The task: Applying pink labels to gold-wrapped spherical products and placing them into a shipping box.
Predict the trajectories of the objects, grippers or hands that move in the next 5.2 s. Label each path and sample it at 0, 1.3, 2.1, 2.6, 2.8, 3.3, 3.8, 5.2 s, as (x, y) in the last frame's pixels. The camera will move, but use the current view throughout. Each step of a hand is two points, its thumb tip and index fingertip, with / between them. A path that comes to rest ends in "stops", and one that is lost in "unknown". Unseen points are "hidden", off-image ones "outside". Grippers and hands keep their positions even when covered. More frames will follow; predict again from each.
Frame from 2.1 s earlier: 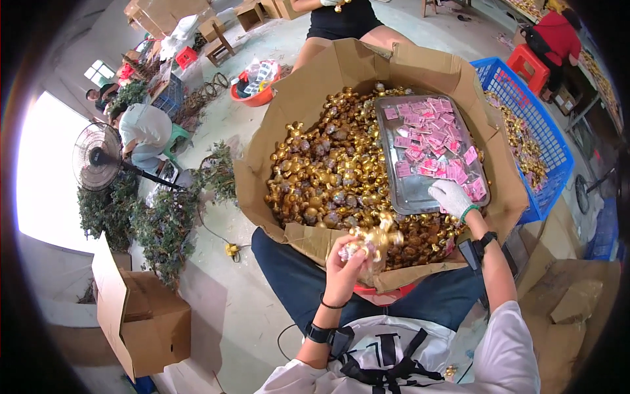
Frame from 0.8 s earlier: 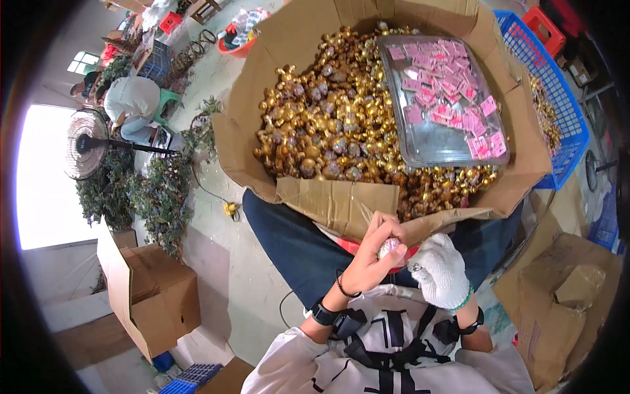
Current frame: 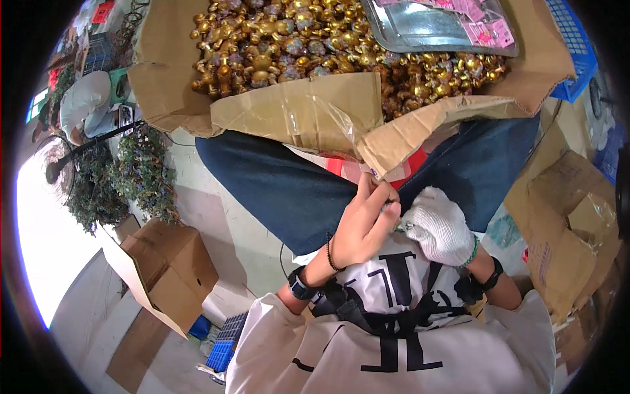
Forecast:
gold bear-shaped ornament: (391, 208) (404, 213) (414, 199) (423, 186) hidden hidden hidden hidden
left hand: (396, 210)/(393, 206) (394, 199)/(386, 205) (396, 193)/(382, 196) (410, 147)/(404, 119) (331, 87)/(309, 62) (330, 68)/(319, 73) (353, 71)/(339, 71) (357, 90)/(338, 42)
right hand: (410, 231)/(409, 221) (415, 217)/(418, 207) (411, 211)/(414, 210) (458, 193)/(439, 188) unknown

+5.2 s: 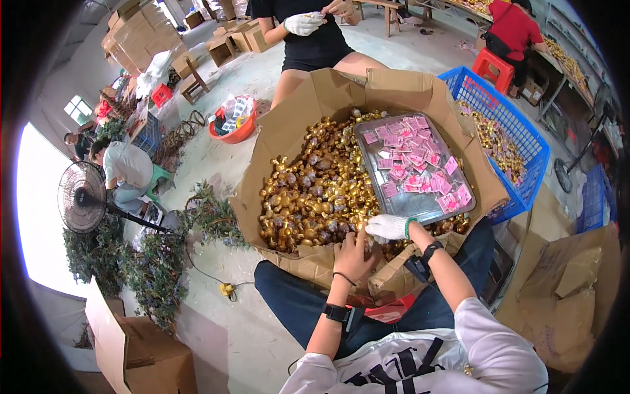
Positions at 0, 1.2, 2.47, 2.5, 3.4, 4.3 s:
gold bear-shaped ornament: (370, 239) (375, 252) stops
pink label tag: (389, 189) (389, 189) (392, 200) (392, 200) (386, 237) (388, 282)
left hand: (371, 256)/(362, 223) (366, 257)/(367, 240) stops
right hand: (367, 228)/(371, 234) (388, 195)/(389, 187) (396, 208)/(400, 208) (396, 207)/(400, 208) (400, 231)/(397, 227) (384, 263)/(381, 261)

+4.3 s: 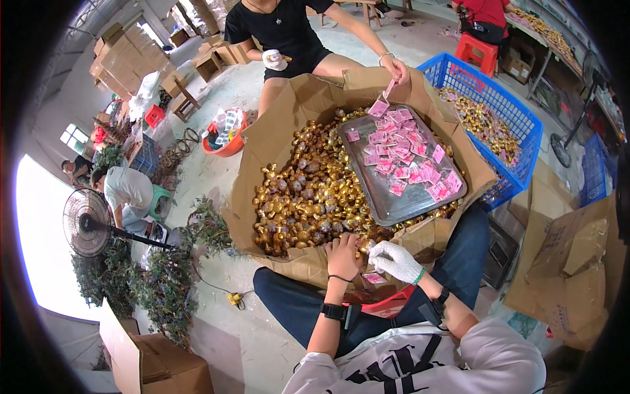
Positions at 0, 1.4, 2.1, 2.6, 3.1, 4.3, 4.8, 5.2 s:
pink label tag: (374, 278) (375, 278) (374, 278) (375, 279) (389, 272) (381, 272) (396, 271) (392, 271)
left hand: (359, 254)/(356, 237) (359, 255)/(356, 237) (357, 254)/(357, 236) (359, 257)/(357, 239) (362, 258)/(357, 250) (364, 255)/(361, 247) stops
right hand: (376, 259)/(373, 258) (375, 260)/(374, 259) (376, 259)/(373, 259) (377, 259)/(374, 258) (388, 253)/(390, 243) (384, 252)/(384, 241) (387, 246)/(380, 243) (384, 246)/(380, 249)

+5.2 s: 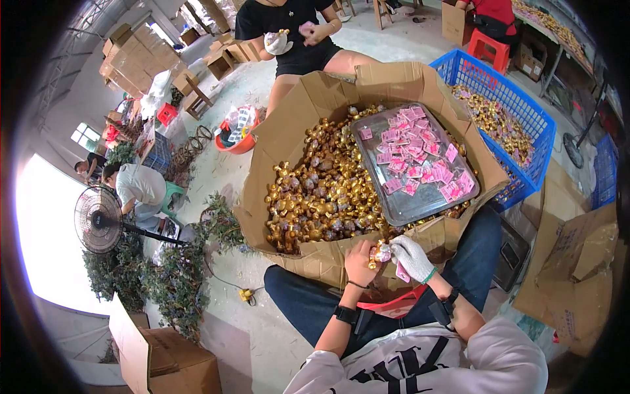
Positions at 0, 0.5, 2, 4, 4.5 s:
right hand: (395, 246)/(392, 249) (397, 248)/(391, 246) (394, 247)/(388, 246) (402, 244)/(390, 240) (401, 260)/(402, 252)

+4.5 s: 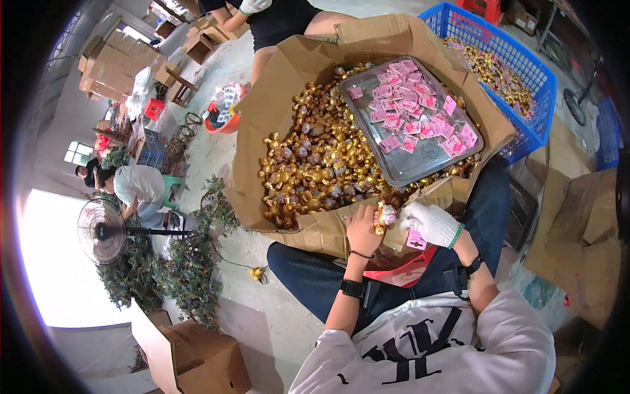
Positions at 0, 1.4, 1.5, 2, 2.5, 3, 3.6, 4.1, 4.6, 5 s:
left hand: (384, 221)/(375, 211) (398, 236)/(383, 213) (398, 229)/(382, 211) (399, 227)/(381, 210) (400, 227)/(382, 210) (397, 226)/(379, 209) (397, 227)/(381, 209) (395, 225)/(379, 211) stops

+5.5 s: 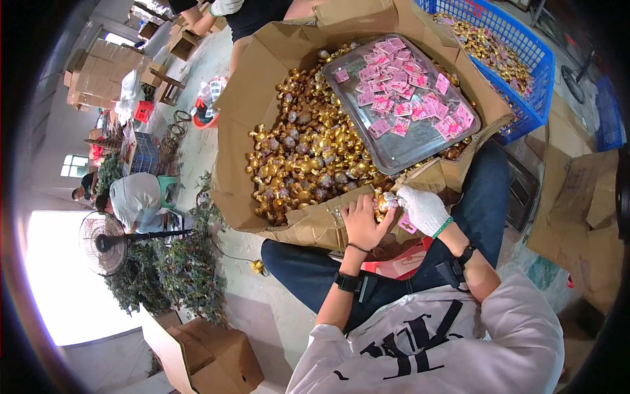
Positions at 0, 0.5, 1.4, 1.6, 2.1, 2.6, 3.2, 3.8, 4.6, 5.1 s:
gold bear-shaped ornament: (385, 203) (388, 202) (394, 227) (410, 297) (409, 296) (412, 292) (423, 296) (404, 330) (418, 327) (404, 328)
pink label tag: (408, 224) (410, 224) (417, 245) (437, 309) hidden hidden hidden hidden hidden (445, 317)
left hand: (392, 209)/(372, 196) (395, 207)/(375, 197) (402, 233)/(374, 226) (416, 304)/(394, 293) (418, 301)/(393, 297) (422, 296)/(396, 294) (428, 304)/(404, 299) (412, 340)/(401, 311) (425, 334)/(399, 313) (411, 335)/(388, 310)
right hand: (402, 203)/(399, 194) (405, 200)/(403, 193) (409, 227)/(411, 224) (429, 295)/(431, 289) (425, 294)/(428, 286) (428, 291)/(430, 284) (443, 296)/(440, 289) (428, 326)/(427, 320) (429, 321)/(431, 322) (415, 322)/(418, 328)

